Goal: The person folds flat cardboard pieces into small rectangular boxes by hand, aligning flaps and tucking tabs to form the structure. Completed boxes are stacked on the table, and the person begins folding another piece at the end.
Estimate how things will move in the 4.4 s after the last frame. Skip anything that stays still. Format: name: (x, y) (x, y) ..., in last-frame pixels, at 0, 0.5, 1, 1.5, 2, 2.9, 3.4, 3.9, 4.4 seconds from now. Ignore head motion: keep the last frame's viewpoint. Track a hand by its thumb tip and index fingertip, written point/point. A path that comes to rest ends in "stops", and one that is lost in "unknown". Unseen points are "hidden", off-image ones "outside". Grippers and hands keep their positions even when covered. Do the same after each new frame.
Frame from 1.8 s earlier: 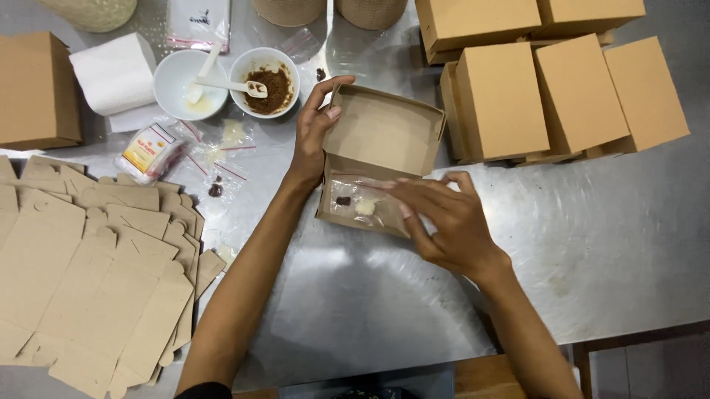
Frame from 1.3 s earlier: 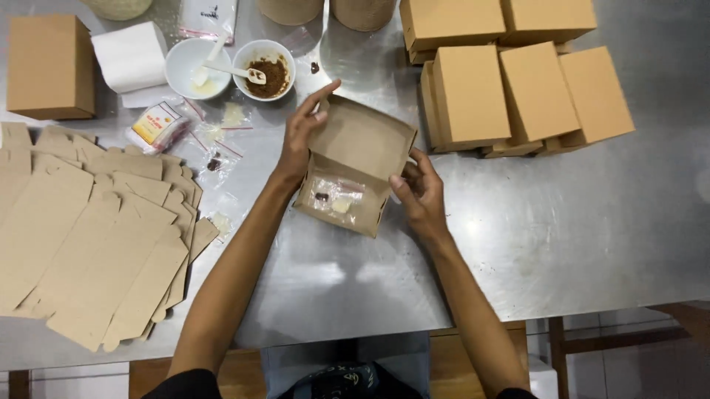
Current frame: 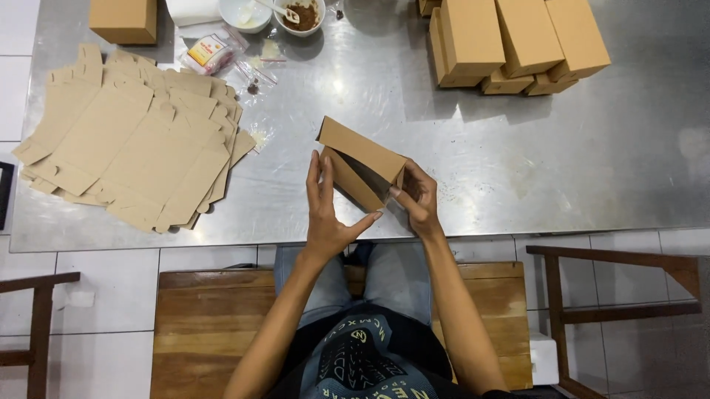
small brown cardboard box: (359, 164) (358, 161) (358, 158) (355, 158) (358, 149) (360, 151) (365, 146) (416, 132) (533, 114)
left hand: (380, 211)/(326, 154) (379, 207)/(327, 150) (377, 203)/(325, 150) (373, 201)/(328, 154) (362, 195)/(366, 180) (362, 191)/(341, 156) (358, 189)/(351, 150) (342, 169)/(334, 140) (364, 172)/(356, 145)
right hand: (388, 187)/(389, 158) (390, 192)/(385, 158) (390, 194)/(383, 160) (373, 200)/(379, 160) (373, 192)/(390, 162) (398, 182)/(379, 164) (356, 180)/(361, 144) (397, 174)/(416, 139) (505, 144)/(537, 126)

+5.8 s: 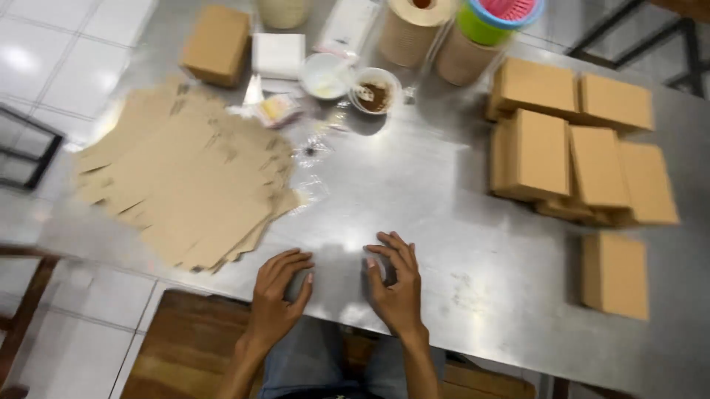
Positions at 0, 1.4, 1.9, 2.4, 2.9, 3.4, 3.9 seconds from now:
flat die-cut cardboard box blank: (205, 202) (187, 232) (137, 210) (280, 213) (376, 250) (387, 269) (359, 266)
left hand: (311, 276)/(314, 266) (206, 274)/(209, 257) (179, 272)/(178, 258) (301, 280)/(306, 267) (363, 339)/(381, 330) (318, 323)/(328, 326) (312, 274)/(325, 258)
right hand: (371, 261)/(365, 249) (319, 275)/(309, 270) (321, 277)/(311, 275) (347, 274)/(337, 265) (448, 246)/(434, 252) (454, 262)/(457, 246) (426, 282)/(433, 278)

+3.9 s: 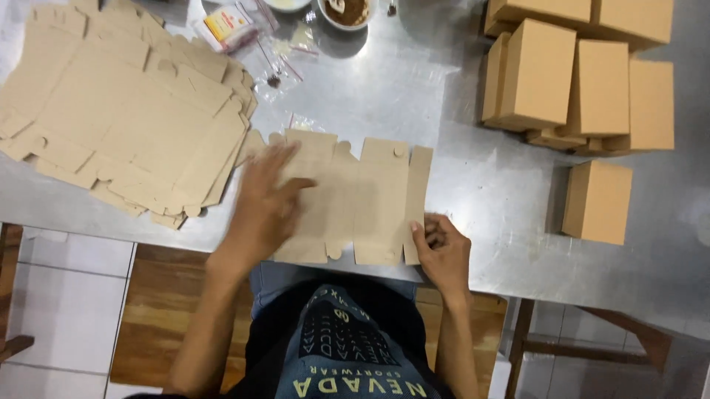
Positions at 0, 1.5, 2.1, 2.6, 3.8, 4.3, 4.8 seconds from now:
left hand: (296, 203)/(313, 187) (392, 244)/(385, 177) (398, 237)/(399, 188) (398, 230)/(397, 188) stops
right hand: (414, 223)/(420, 220) (398, 208)/(397, 190) (402, 231)/(422, 189) (401, 210)/(423, 168) (409, 156)/(427, 119) (405, 190)/(426, 150) (403, 220)/(426, 178)

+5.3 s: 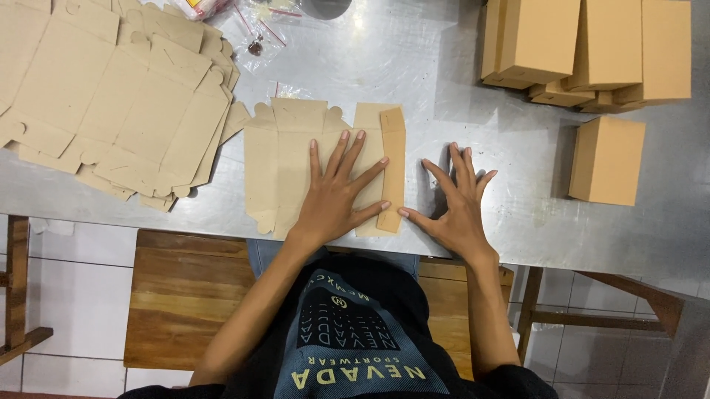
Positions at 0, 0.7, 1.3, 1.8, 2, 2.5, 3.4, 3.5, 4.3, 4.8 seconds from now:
right hand: (398, 212)/(422, 162) (392, 180)/(423, 130) (397, 144)/(431, 108) (402, 132)/(436, 104) (397, 155)/(431, 112) (399, 188)/(432, 140) (400, 208)/(436, 155) (399, 202)/(433, 153) (400, 148)/(436, 111) (401, 130)/(433, 100)

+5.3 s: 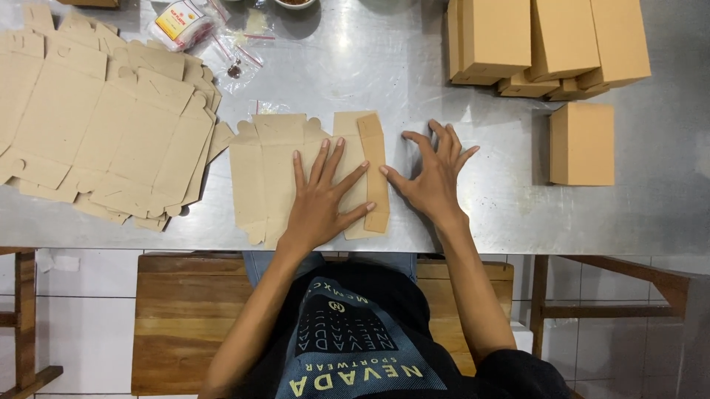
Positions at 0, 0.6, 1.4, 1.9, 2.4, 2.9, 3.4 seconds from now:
flat die-cut cardboard box blank: (308, 177) (309, 180) (319, 182) (319, 190) (317, 197) (315, 188) (309, 186)
left hand: (377, 206)/(369, 165) (256, 192)/(240, 170) (256, 201)/(241, 181) (223, 199)/(222, 203) (225, 197)/(244, 191) (370, 205)/(361, 161) (376, 209)/(369, 159)
right hand: (381, 171)/(405, 136) (387, 205)/(406, 169) (397, 173)/(394, 152) (403, 174)/(409, 166) (421, 197)/(398, 193) (408, 195)/(397, 174) (378, 207)/(374, 183)

